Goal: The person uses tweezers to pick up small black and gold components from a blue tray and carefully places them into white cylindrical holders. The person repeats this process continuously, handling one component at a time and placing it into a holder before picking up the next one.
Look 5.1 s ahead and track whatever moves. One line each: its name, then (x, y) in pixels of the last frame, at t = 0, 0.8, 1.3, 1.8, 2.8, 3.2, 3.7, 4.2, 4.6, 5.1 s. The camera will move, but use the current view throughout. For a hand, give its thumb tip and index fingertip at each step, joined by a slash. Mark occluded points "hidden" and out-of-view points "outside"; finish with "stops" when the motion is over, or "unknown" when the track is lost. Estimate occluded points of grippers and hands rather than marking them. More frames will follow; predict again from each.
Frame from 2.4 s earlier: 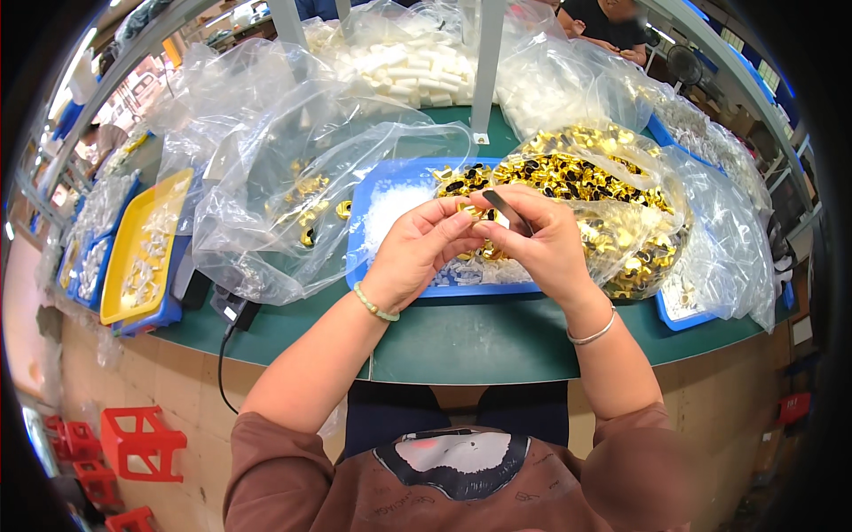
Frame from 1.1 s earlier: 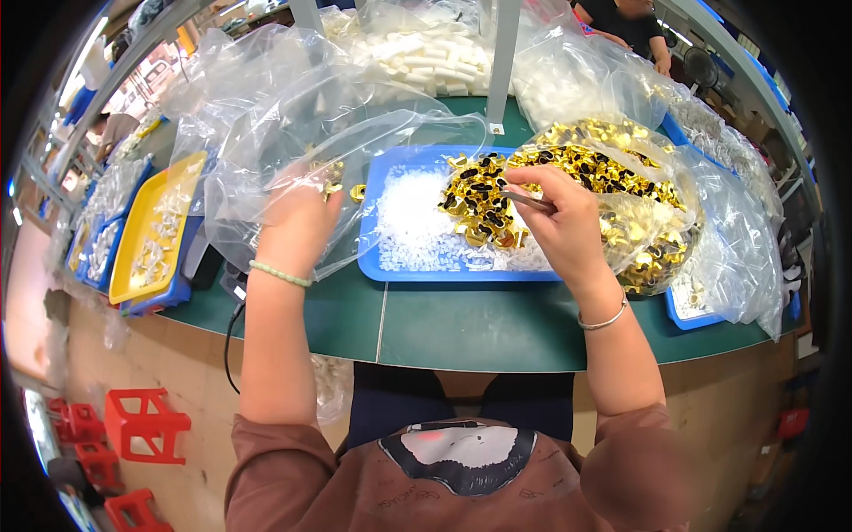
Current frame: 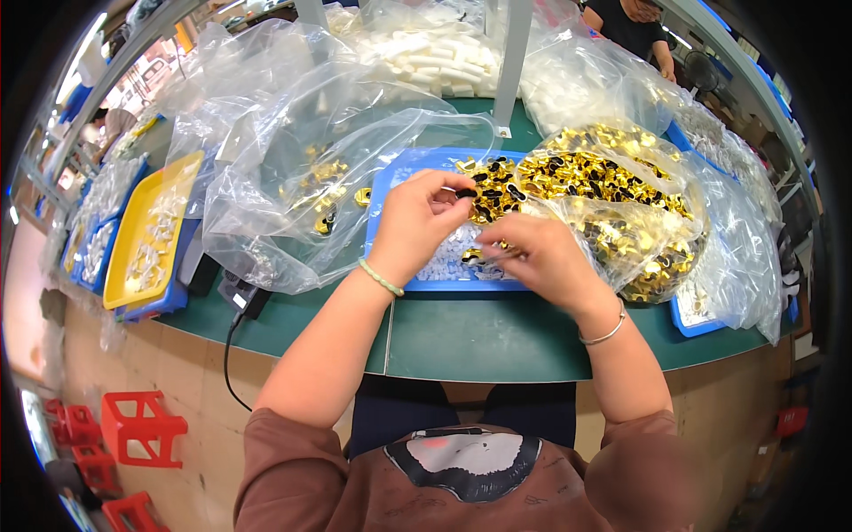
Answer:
metal tweezers: (503, 255) (455, 263) (456, 261) (520, 201) (525, 196) (517, 196) (525, 198) (530, 192) (541, 205) (507, 265)
gold and black component: (465, 193) (466, 175) (471, 179) (484, 198) (488, 198) (492, 208) (497, 208) (495, 203) (491, 197) (466, 182)
left hand: (469, 206)/(470, 186) (461, 183)/(463, 171) (458, 181)/(464, 172) (477, 191)/(490, 196) (479, 199)/(486, 193) (483, 203)/(492, 195) (486, 208)/(496, 203) (485, 200)/(501, 198) (484, 199)/(490, 194) (459, 185)/(467, 178)
right hand: (497, 255)/(488, 239) (470, 271)/(471, 262) (473, 266)/(467, 252) (505, 211)/(499, 200) (506, 211)/(502, 203) (505, 214)/(503, 209) (510, 217)/(505, 208) (507, 211)/(506, 203) (515, 227)/(518, 213) (517, 276)/(512, 261)

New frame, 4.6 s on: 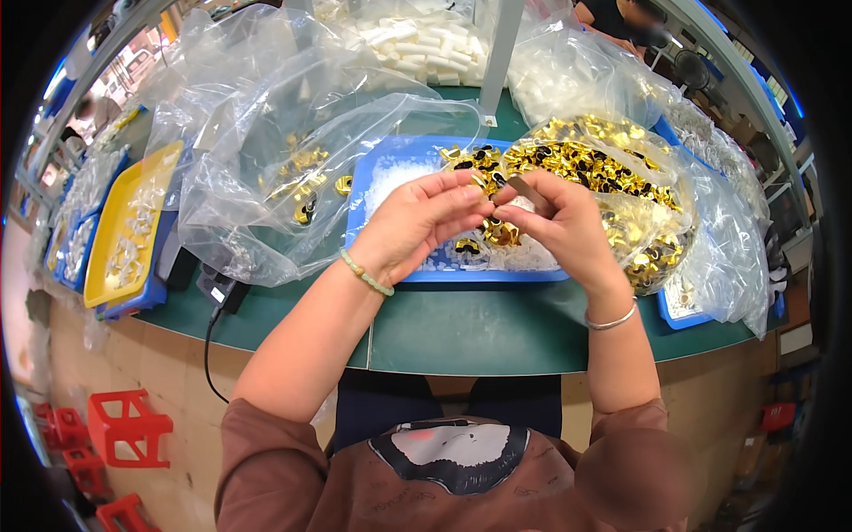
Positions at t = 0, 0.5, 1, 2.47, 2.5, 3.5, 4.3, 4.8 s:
metal tweezers: (530, 194) (493, 255) (487, 251) (502, 203) (502, 201) (521, 189) (527, 187) (520, 186)
gold and black component: (478, 185) (452, 170) (459, 174) (465, 193) (465, 191) (481, 187) (489, 185) (490, 189)
left hand: (471, 187)/(477, 182) (444, 173)/(452, 166) (450, 180)/(457, 166) (476, 202)/(478, 180) (474, 201)/(477, 179) (468, 189)/(478, 178) (472, 195)/(485, 177) (477, 196)/(489, 178)
right hand: (503, 216)/(505, 202) (503, 267)/(498, 251) (501, 264)/(500, 248) (490, 209)/(494, 202) (490, 209)/(493, 203) (503, 198)/(509, 191) (505, 191)/(507, 181) (502, 191)/(505, 186)

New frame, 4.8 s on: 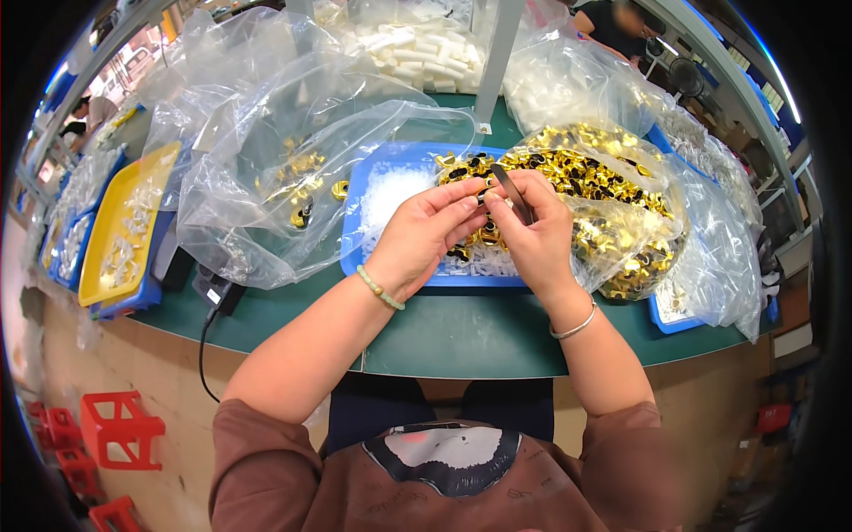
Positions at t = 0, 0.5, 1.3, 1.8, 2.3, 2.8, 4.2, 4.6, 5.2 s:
metal tweezers: (513, 193) (501, 200) (506, 189) (578, 197) (529, 220) (526, 220) (530, 226) (517, 227) (514, 220)
gold and black component: (483, 196) (482, 199) (486, 191) (472, 196) (471, 201) (467, 199) stops
left hand: (471, 202)/(483, 185) (471, 204)/(483, 189) (473, 206)/(480, 188) (461, 200)/(468, 190) (462, 200)/(467, 190) (459, 199)/(462, 188) (455, 201)/(466, 191) stops
right hand: (495, 197)/(498, 193) (492, 205)/(497, 198) (488, 200)/(496, 195) (563, 175)/(533, 192) (494, 215)/(496, 199) (494, 215)/(495, 200) (494, 217)/(497, 203) (484, 224)/(486, 209) (489, 214)/(489, 203)

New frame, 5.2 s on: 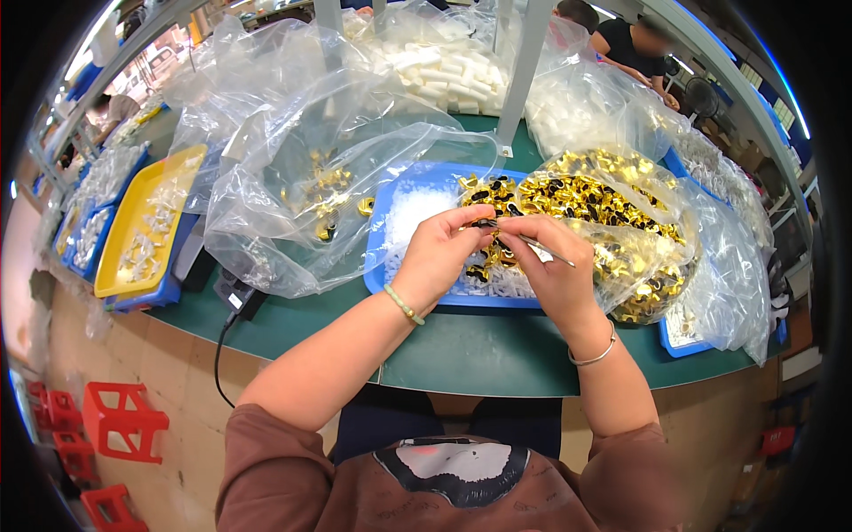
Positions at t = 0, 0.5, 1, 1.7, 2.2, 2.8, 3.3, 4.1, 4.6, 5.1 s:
metal tweezers: (532, 243) (535, 240) (557, 239) (512, 261) (485, 274) (461, 282) (468, 282) (469, 274) (511, 231) (529, 221)
gold and black component: (477, 273) (477, 273) (477, 273) (480, 272) (464, 232) (465, 207) (468, 207) (468, 207) (476, 216) (486, 224)
left hand: (481, 230)/(491, 212) (480, 226)/(488, 210) (473, 222)/(483, 204) (470, 275)/(485, 259) (460, 229)/(457, 228) (462, 212)/(470, 201) (467, 207)/(471, 195) (462, 199)/(469, 192) (466, 210)/(478, 200) (481, 223)/(486, 210)
right hand: (509, 237)/(509, 226) (511, 237)/(511, 225) (520, 230)/(522, 217) (516, 238)/(513, 223) (484, 284)/(483, 272) (474, 289)/(475, 279) (484, 287)/(485, 274) (484, 275)/(488, 268) (498, 239)/(495, 225) (509, 232)/(507, 222)

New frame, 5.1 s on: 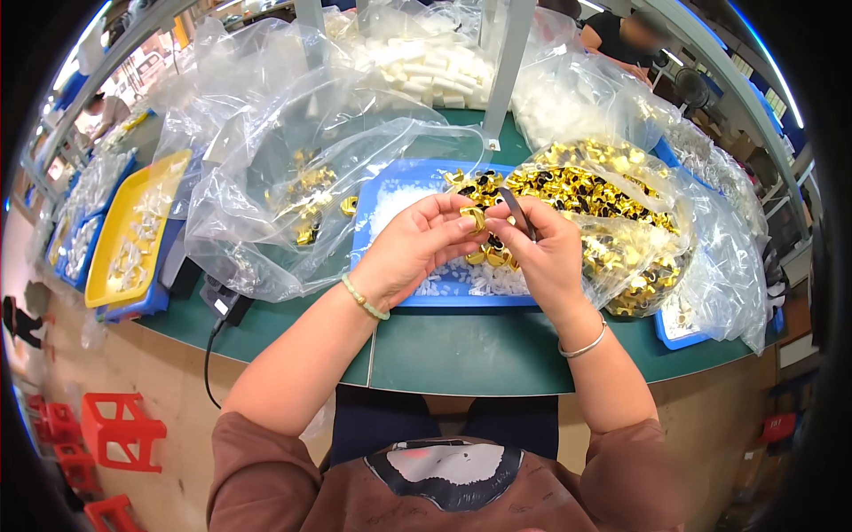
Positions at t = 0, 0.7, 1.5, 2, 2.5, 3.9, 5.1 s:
metal tweezers: (518, 215) (518, 221) (527, 223) (529, 218) (496, 265) (500, 236) (507, 226)
gold and black component: (473, 219) (474, 221) (472, 211) (463, 207) (443, 203) (471, 225) (484, 228)
left hand: (468, 218)/(473, 205) (471, 223)/(481, 209) (467, 210)/(477, 197) (455, 203)/(464, 198) (435, 194)/(450, 185) (461, 225)/(472, 211) (474, 243)/(481, 232)
right hand: (497, 227)/(495, 217) (498, 220)/(493, 211) (503, 220)/(490, 202) (516, 223)/(501, 197) (502, 275)/(496, 262) (497, 250)/(490, 232) (499, 236)/(495, 226)

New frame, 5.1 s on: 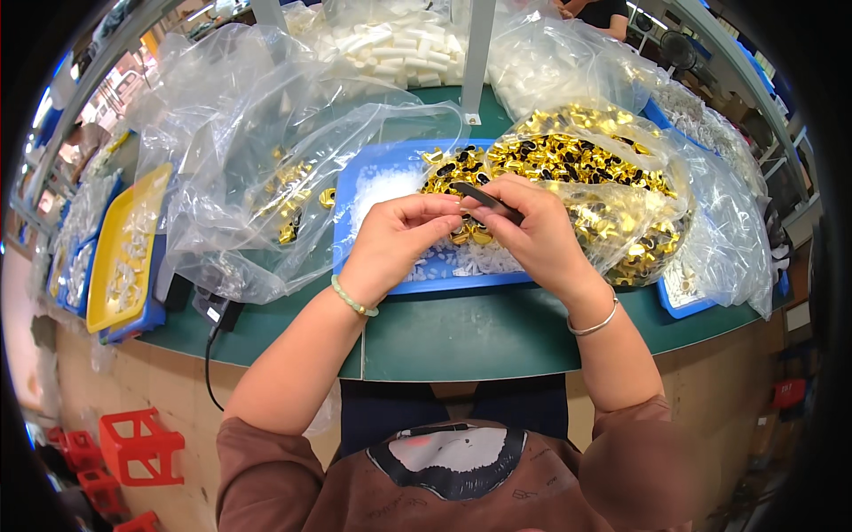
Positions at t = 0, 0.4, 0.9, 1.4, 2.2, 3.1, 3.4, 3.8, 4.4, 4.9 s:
metal tweezers: (489, 202) (493, 193) (484, 199) (469, 202) (470, 200) (473, 197) (473, 196) (493, 196) (527, 195) (517, 201)
left hand: (456, 222)/(463, 211) (444, 208)/(458, 195) (450, 216)/(456, 196) (454, 219)/(459, 203) (455, 218)/(457, 200) (449, 210)/(452, 196) (450, 210)/(452, 195) (446, 205)/(452, 196) (440, 198)/(444, 192) (445, 206)/(447, 199)
right hand: (481, 213)/(476, 203) (475, 209)/(477, 204) (473, 211)/(481, 205) (467, 210)/(472, 202) (465, 211)/(474, 203) (462, 211)/(474, 199) (462, 211)/(473, 197) (478, 192)/(475, 198) (485, 199)/(483, 192) (482, 198)/(480, 196)

